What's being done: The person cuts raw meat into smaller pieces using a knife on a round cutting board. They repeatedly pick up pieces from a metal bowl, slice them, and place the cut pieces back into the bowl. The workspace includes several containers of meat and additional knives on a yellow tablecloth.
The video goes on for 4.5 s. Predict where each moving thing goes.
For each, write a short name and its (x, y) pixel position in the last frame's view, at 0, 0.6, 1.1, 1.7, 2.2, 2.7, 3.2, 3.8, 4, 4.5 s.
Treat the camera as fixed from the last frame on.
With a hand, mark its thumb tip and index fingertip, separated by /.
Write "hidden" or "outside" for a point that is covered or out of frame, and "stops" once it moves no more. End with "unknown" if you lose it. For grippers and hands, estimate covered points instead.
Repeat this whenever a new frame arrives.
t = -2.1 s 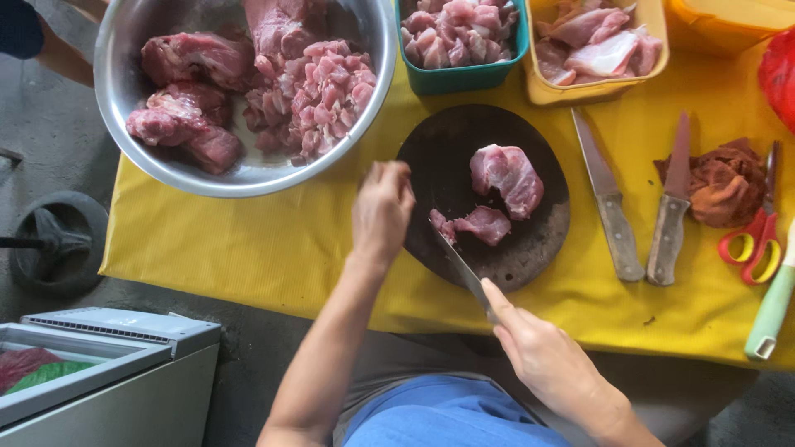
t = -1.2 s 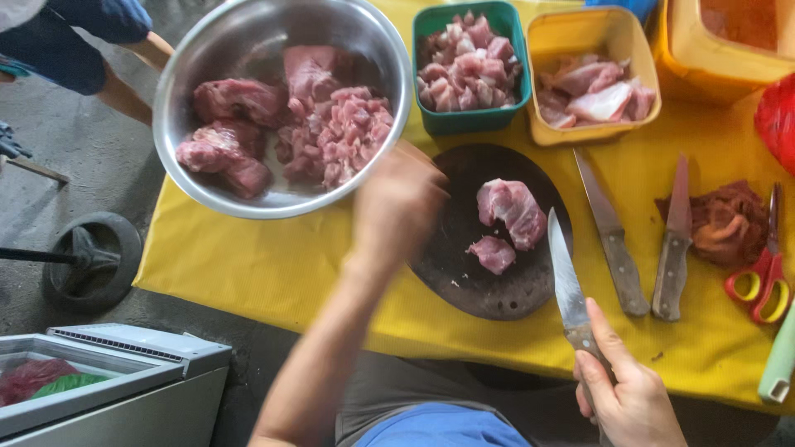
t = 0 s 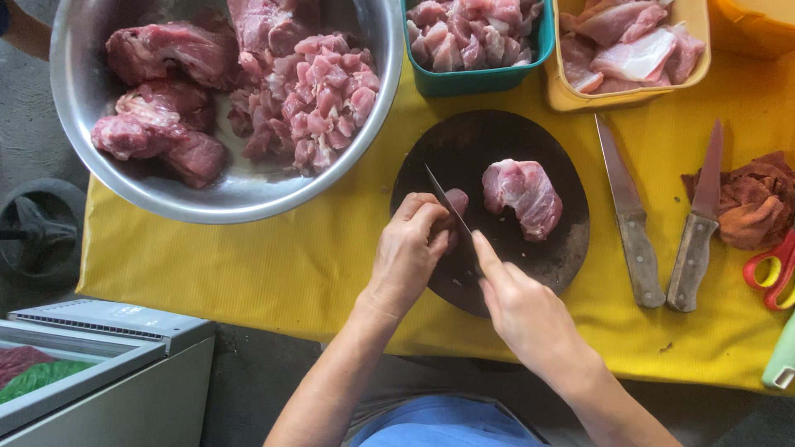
wooden-handled kitchen knife: (466, 233) (515, 287) (485, 271) (487, 298) (461, 271) (585, 312) (553, 317) (493, 297) (494, 298) (462, 273)
thick slice of raw meat: (451, 209) (454, 203) (447, 215) (420, 220) hidden hidden hidden hidden hidden hidden
left hand: (448, 227)/(443, 212) (449, 216)/(454, 194) (437, 234)/(431, 227) (422, 238)/(414, 217) (415, 221)/(414, 212) (498, 245)/(499, 226) (486, 231)/(492, 227) (451, 251)/(449, 244) (439, 255)/(440, 245) (437, 254)/(437, 249)
right hand: (486, 291)/(481, 236) (526, 332)/(526, 274) (506, 335)/(496, 273) (507, 353)/(497, 288) (484, 329)/(475, 269) (587, 372)/(601, 302) (560, 367)/(568, 306) (512, 356)/(511, 294) (508, 359)/(506, 294) (479, 327)/(477, 269)

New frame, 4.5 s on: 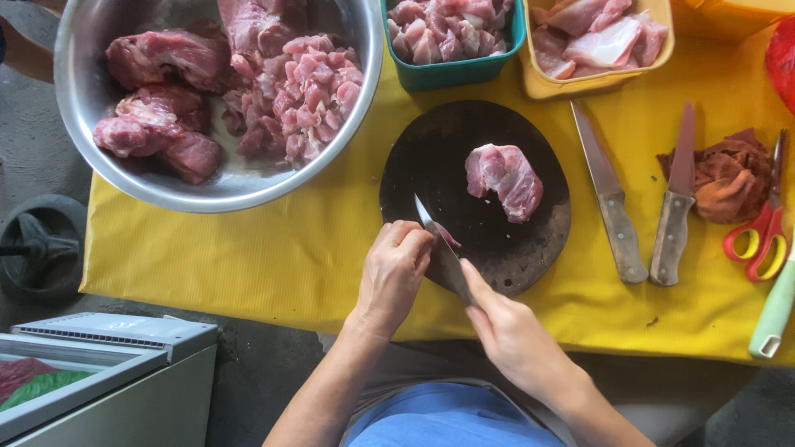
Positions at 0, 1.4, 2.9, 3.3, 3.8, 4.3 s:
wooden-handled kitchen knife: (453, 267) (583, 285) (481, 236) (512, 271) (485, 274) (469, 235)
large chunk of raw meat: (507, 178) (520, 204) (503, 205) (508, 198) stops
small end piece of raw meat: hidden hidden hidden (450, 225) (437, 212) (443, 198)
left hand: (428, 250)/(428, 244) (499, 198)/(484, 179) (454, 217)/(455, 208) (446, 215)/(430, 208) (437, 223)/(438, 217) (436, 217)/(434, 211)
right hand: (472, 319)/(468, 263) (578, 330)/(601, 277) (498, 293)/(495, 241) (531, 317)/(529, 264) (511, 337)/(497, 273) (493, 295)/(484, 243)

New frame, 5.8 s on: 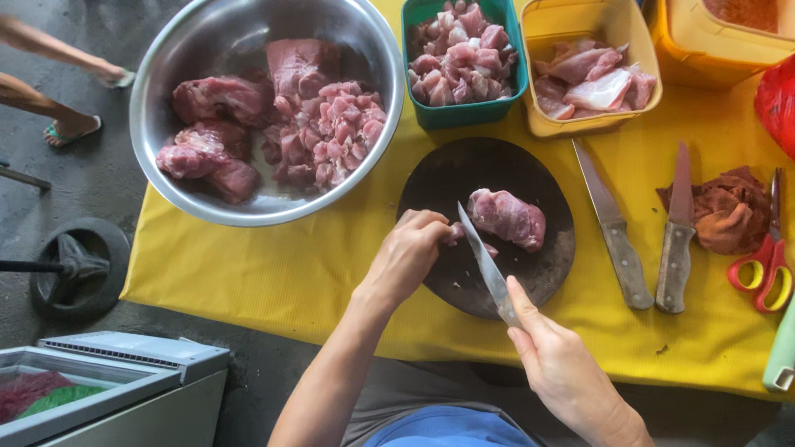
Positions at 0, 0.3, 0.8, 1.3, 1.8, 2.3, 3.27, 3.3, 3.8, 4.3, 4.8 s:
wooden-handled kitchen knife: (496, 283) (476, 287) (484, 321) (583, 300) (551, 297) (582, 306) (573, 314) (570, 314) (547, 307) (590, 305) (498, 272)
large chunk of raw meat: (508, 219) (508, 219) (508, 219) (508, 219) (508, 219) (508, 219) (521, 209) (513, 211) (493, 218) (525, 198) (480, 204)
left hand: (437, 242)/(445, 227) (436, 245)/(434, 237) (419, 222)/(422, 211) (498, 244)/(491, 232) (471, 213)/(473, 200) (447, 173)/(436, 145) (494, 222)/(490, 203) (486, 227)/(484, 205) (476, 219)/(475, 208) (509, 234)/(512, 221) (458, 244)/(447, 217)
right hand: (509, 336)/(510, 278) (497, 337)/(487, 278) (506, 365)/(499, 310) (602, 362)/(601, 297) (575, 349)/(570, 293) (590, 351)/(580, 321) (574, 354)/(584, 302) (572, 354)/(583, 302) (551, 349)/(563, 297) (589, 351)/(605, 298) (515, 323)/(510, 270)

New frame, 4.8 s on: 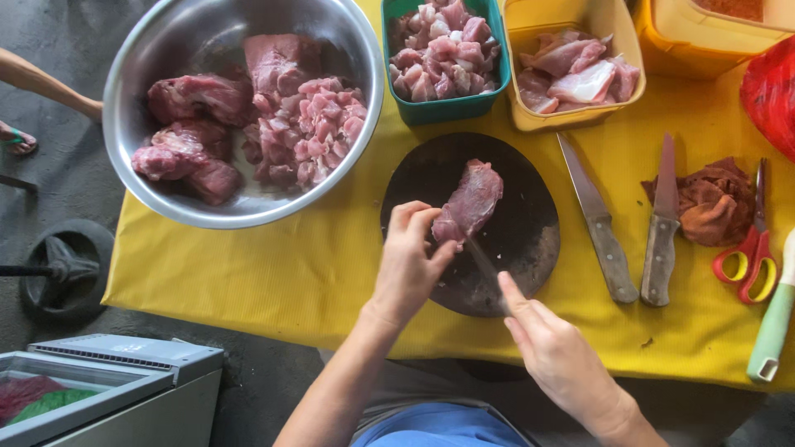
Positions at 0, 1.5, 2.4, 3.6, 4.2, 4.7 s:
wooden-handled kitchen knife: (489, 273) (501, 306) (454, 281) (445, 248) (499, 325) (485, 283)
sinewy slice of raw meat: hidden (421, 201) (418, 232) (452, 253) (452, 269) (450, 248)
left hand: (448, 244)/(436, 216) (423, 205)/(419, 196) (413, 240)/(407, 227) (436, 264)/(435, 252) (441, 252)/(440, 231) (446, 242)/(439, 233)
right hand: (508, 327)/(502, 272) (525, 359)/(515, 298) (473, 324)/(462, 269) (474, 299)/(465, 248) (528, 384)/(514, 322) (510, 325)/(502, 273)

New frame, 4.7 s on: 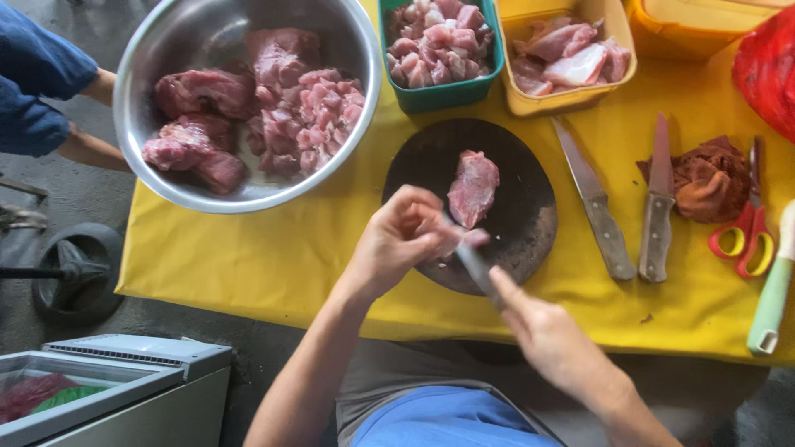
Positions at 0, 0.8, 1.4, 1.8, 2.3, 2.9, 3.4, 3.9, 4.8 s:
wooden-handled kitchen knife: (482, 276) (468, 271) (464, 276) (472, 288) (456, 276) (460, 290) (472, 266) (483, 266) (461, 255)
sinewy slice of raw meat: (445, 236) (427, 219) (432, 225) (438, 230) (427, 222) (434, 226) (434, 226) (434, 226) (449, 222)
left hand: (443, 234)/(436, 225) (429, 241)/(421, 230) (418, 223)/(414, 219) (422, 229)/(421, 222) (411, 228)/(408, 223) (398, 205)/(398, 197) (401, 225)/(396, 219) (424, 231)/(418, 228) (440, 244)/(437, 238)
right hand: (508, 316)/(499, 266) (491, 325)/(479, 269) (490, 330)/(479, 277) (493, 333)/(488, 279) (479, 319)/(467, 263) (487, 343)/(474, 288) (494, 311)/(488, 260) (500, 313)/(496, 264) (486, 310)/(473, 257)

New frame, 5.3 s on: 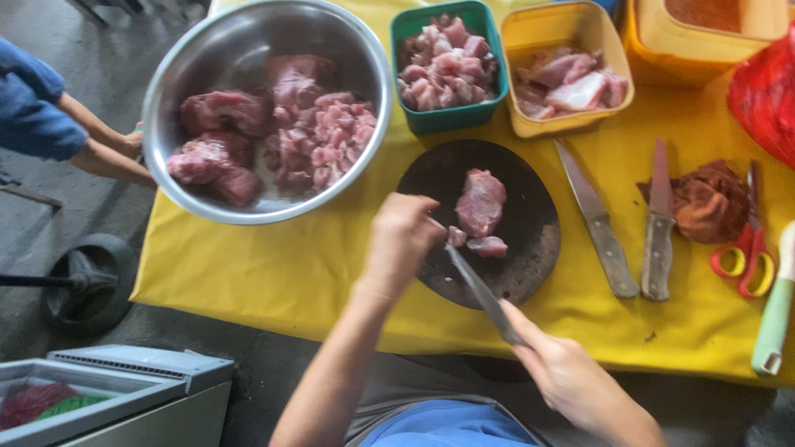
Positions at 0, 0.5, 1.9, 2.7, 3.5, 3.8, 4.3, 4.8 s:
wooden-handled kitchen knife: (492, 308) (621, 294) (434, 223) (465, 267) (446, 242) (448, 242) (441, 241) (498, 298)
small oblong piece of raw meat: (488, 247) (488, 247) (428, 228) (417, 223) (421, 216) (425, 218) (427, 219) (434, 228)
left hand: (433, 226)/(431, 209) (316, 140)/(309, 133) (425, 235)/(424, 229) (414, 227)/(410, 211) (411, 229)/(412, 217) (422, 238)/(424, 227) (422, 228)/(421, 222) (420, 239)/(434, 227)
right hand: (520, 355)/(509, 301) (619, 347)/(633, 301) (450, 259)/(443, 215) (481, 314)/(473, 259) (461, 291)/(450, 238) (463, 290)/(453, 238) (462, 287)/(452, 239) (514, 334)/(500, 281)

